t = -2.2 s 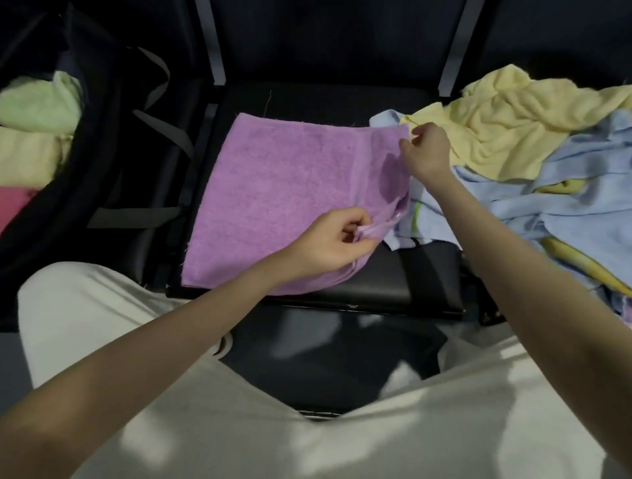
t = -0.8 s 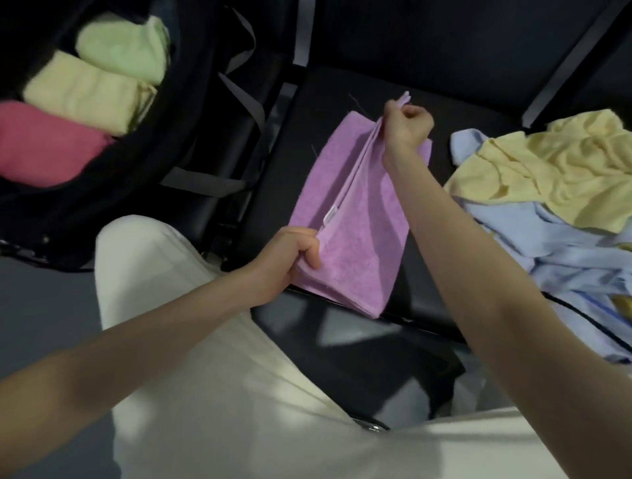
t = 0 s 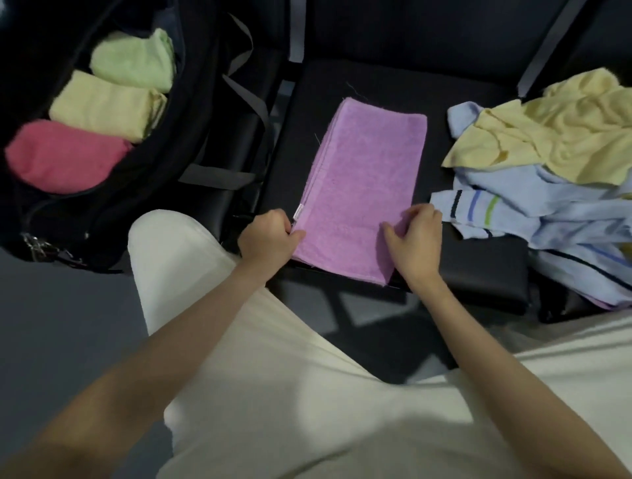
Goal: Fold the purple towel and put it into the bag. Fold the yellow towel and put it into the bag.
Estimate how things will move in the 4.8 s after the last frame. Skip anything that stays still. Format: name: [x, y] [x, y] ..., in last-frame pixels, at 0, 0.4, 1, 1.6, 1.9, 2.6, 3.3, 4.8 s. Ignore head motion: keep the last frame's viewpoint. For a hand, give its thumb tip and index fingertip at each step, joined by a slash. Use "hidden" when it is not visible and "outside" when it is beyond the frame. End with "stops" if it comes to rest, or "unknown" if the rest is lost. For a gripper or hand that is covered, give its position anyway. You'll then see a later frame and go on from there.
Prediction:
purple towel: [361, 190] [350, 190] [356, 186] [353, 185] [352, 186] [352, 209] [317, 184] [60, 151]
left hand: [304, 226]/[287, 229] [307, 248]/[295, 260] [321, 204]/[328, 205] [321, 249]/[330, 225] [320, 242]/[325, 231] [344, 183]/[322, 161] [278, 159]/[259, 162] [118, 125]/[100, 98]
right hand: [385, 224]/[406, 216] [381, 258]/[396, 266] [421, 218]/[424, 221] [404, 261]/[396, 237] [408, 253]/[412, 244] [416, 190]/[421, 192] [348, 174]/[360, 172] [224, 139]/[227, 106]

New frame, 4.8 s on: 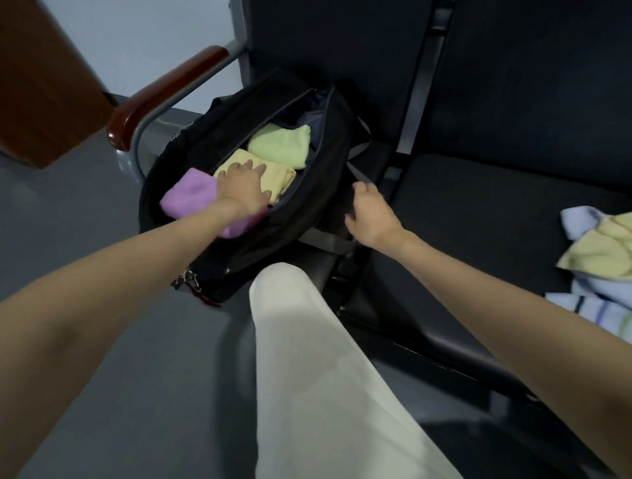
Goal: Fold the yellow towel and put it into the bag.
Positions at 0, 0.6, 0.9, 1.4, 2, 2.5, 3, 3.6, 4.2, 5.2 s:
yellow towel: [604, 249] [604, 249] [604, 249] outside outside outside outside [591, 262] [564, 268] [590, 201]
left hand: [267, 191]/[259, 170] [546, 262]/[553, 227] outside outside outside outside outside [561, 133]/[569, 135] [508, 172]/[508, 168] [521, 39]/[541, 18]
right hand: [349, 213]/[356, 187] outside outside outside outside outside outside [628, 298]/outside [529, 308]/[529, 311] outside

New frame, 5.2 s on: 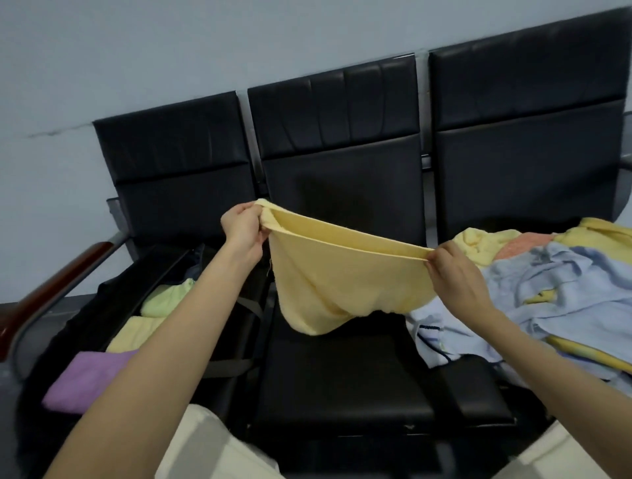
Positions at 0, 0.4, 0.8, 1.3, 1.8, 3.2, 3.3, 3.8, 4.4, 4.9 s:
yellow towel: [341, 277] [338, 289] [340, 320] [336, 290] [343, 252] [336, 336] [336, 336] [333, 328] [347, 331] [329, 345]
left hand: [262, 215]/[265, 206] [244, 202]/[249, 197] [233, 253]/[237, 248] [204, 213]/[210, 212] [220, 180]/[232, 185] [385, 402]/[378, 378] [397, 392]/[393, 374] [384, 339]/[382, 340] [390, 356]/[392, 351] [321, 376]/[303, 371]
right hand: [429, 259]/[433, 265] [424, 243]/[433, 258] [415, 277]/[421, 277] [442, 233]/[436, 219] [429, 175]/[422, 174] [412, 366]/[414, 361] [409, 365]/[413, 358] [402, 300]/[408, 317] [400, 274]/[404, 274] [328, 272]/[330, 272]

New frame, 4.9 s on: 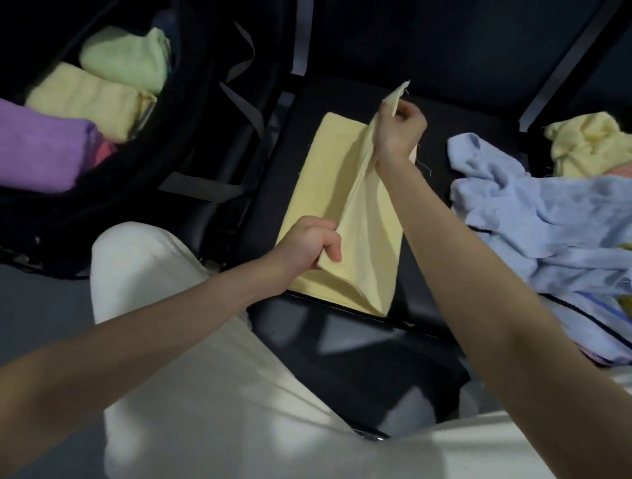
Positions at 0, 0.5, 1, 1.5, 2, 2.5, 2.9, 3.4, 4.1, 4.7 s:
yellow towel: [354, 212] [337, 213] [344, 213] [354, 238] [354, 220] [352, 214] [353, 222] [359, 257] [348, 254] [172, 116]
left hand: [336, 254]/[318, 245] [283, 257]/[269, 261] [291, 256]/[266, 266] [292, 269]/[282, 263] [304, 209]/[308, 210] [304, 266]/[308, 241] [302, 263]/[303, 259] [312, 220]/[317, 205] [320, 254]/[297, 255] [119, 93]/[101, 86]
right hand: [385, 104]/[385, 105] [316, 137]/[326, 135] [372, 273]/[403, 269] [400, 304]/[413, 297] [404, 229]/[399, 227] [386, 272]/[383, 250] [388, 267]/[399, 271] [414, 231]/[418, 242] [387, 250]/[408, 254] [223, 114]/[236, 108]

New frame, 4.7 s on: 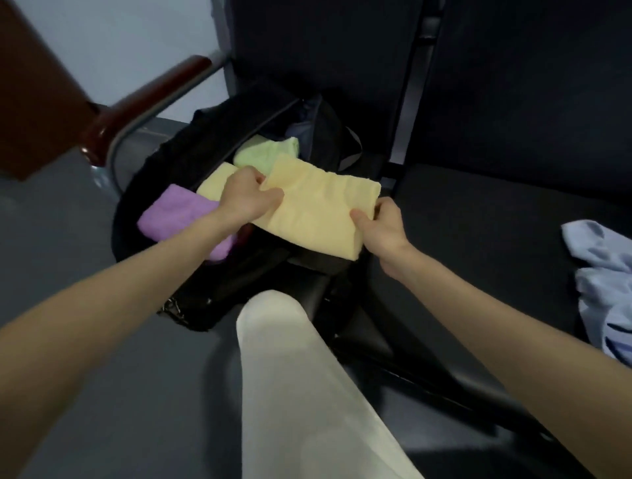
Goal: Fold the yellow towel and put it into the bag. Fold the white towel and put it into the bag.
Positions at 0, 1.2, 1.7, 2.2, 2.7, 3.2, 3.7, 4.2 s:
yellow towel: [316, 207] [243, 183] [234, 183] stops
left hand: [280, 191]/[268, 186] [241, 177]/[226, 164] [448, 232]/[434, 203] outside outside outside [586, 311]/[585, 312] [517, 319]/[508, 322]
right hand: [358, 207]/[365, 201] [309, 187]/[315, 165] [593, 307]/[626, 285] outside outside outside outside outside/[614, 314]

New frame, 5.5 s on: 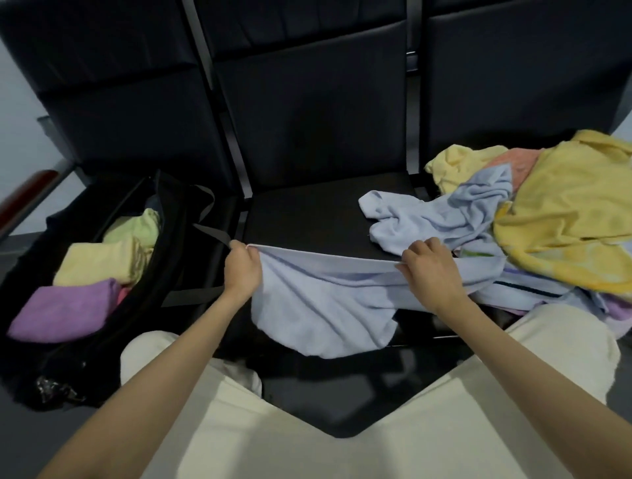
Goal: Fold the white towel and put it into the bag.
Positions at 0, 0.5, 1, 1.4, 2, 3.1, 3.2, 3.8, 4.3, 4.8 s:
bluish-white striped towel: [346, 296] [303, 243] [300, 217] [310, 267] [335, 290] [307, 266] [296, 251] [258, 188] [301, 210] [303, 171]
left hand: [249, 245]/[250, 250] [226, 153]/[251, 158] [233, 99]/[255, 107] [223, 199]/[244, 206] [253, 259]/[260, 265] [203, 216]/[209, 219] [174, 188]/[181, 191] [41, 73]/[35, 77] [148, 99]/[164, 107] [188, 156]/[202, 154]
right hand: [406, 272]/[415, 272] [339, 240]/[325, 242] [293, 232]/[320, 238] [355, 259]/[379, 267] [395, 260]/[391, 264] [393, 228]/[400, 233] [385, 206]/[393, 212] [377, 101]/[379, 100] [389, 106]/[384, 109] [391, 148]/[389, 150]

